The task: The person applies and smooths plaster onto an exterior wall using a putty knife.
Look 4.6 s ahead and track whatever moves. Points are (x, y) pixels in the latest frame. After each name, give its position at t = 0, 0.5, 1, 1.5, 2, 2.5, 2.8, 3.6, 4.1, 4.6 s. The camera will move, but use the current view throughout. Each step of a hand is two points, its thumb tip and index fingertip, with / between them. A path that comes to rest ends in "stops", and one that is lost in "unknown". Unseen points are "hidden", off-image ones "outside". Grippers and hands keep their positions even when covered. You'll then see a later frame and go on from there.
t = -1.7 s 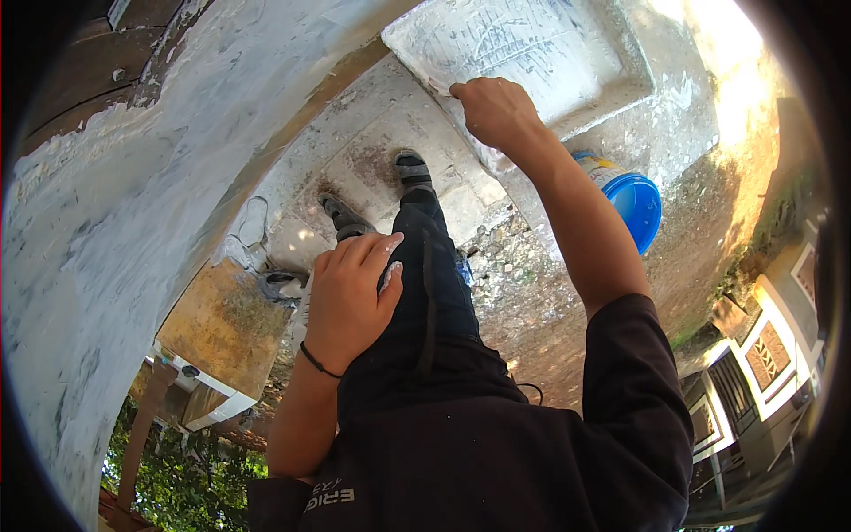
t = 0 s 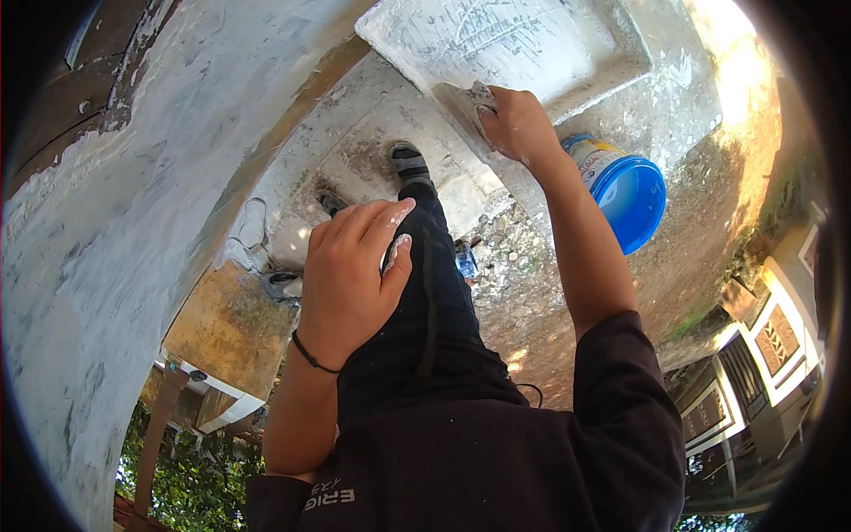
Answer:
plaster-covered wide putty knife: (467, 112) (463, 111) (467, 109) (474, 112) (482, 117) (436, 148) (342, 186) (190, 405) (153, 395) (101, 425)
right hand: (484, 112)/(486, 99) (480, 114)/(479, 100) (481, 107)/(487, 102) (490, 112)/(488, 104) (494, 103)/(489, 98) (463, 132)/(444, 118) (367, 166)/(347, 153) (201, 418)/(181, 401) (164, 405)/(149, 393) (113, 438)/(106, 419)

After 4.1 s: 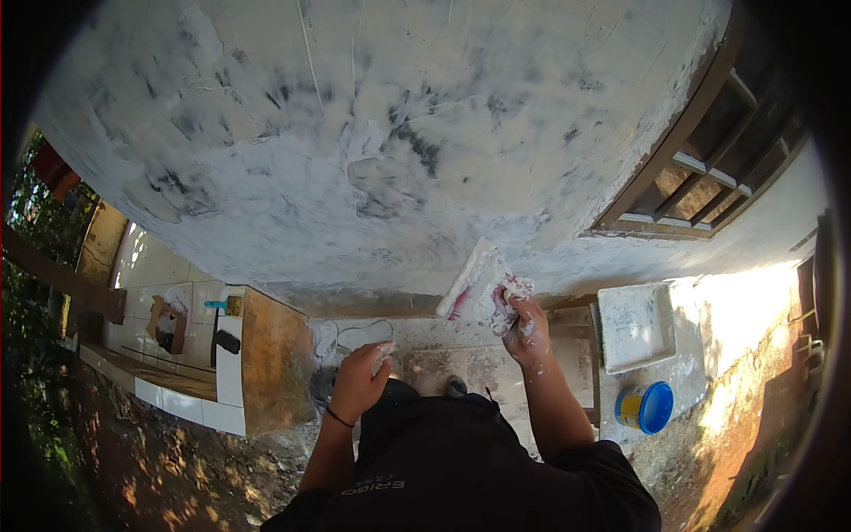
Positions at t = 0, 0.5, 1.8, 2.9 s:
plaster-covered wide putty knife: (484, 287) (458, 218) (438, 170) (388, 168)
left hand: (388, 361)/(389, 344) (380, 256)/(395, 234) (304, 204)/(328, 195) (291, 203)/(318, 192)
right hand: (511, 298)/(504, 284) (473, 235)/(468, 229) (402, 201)/(431, 178) (350, 195)/(382, 172)

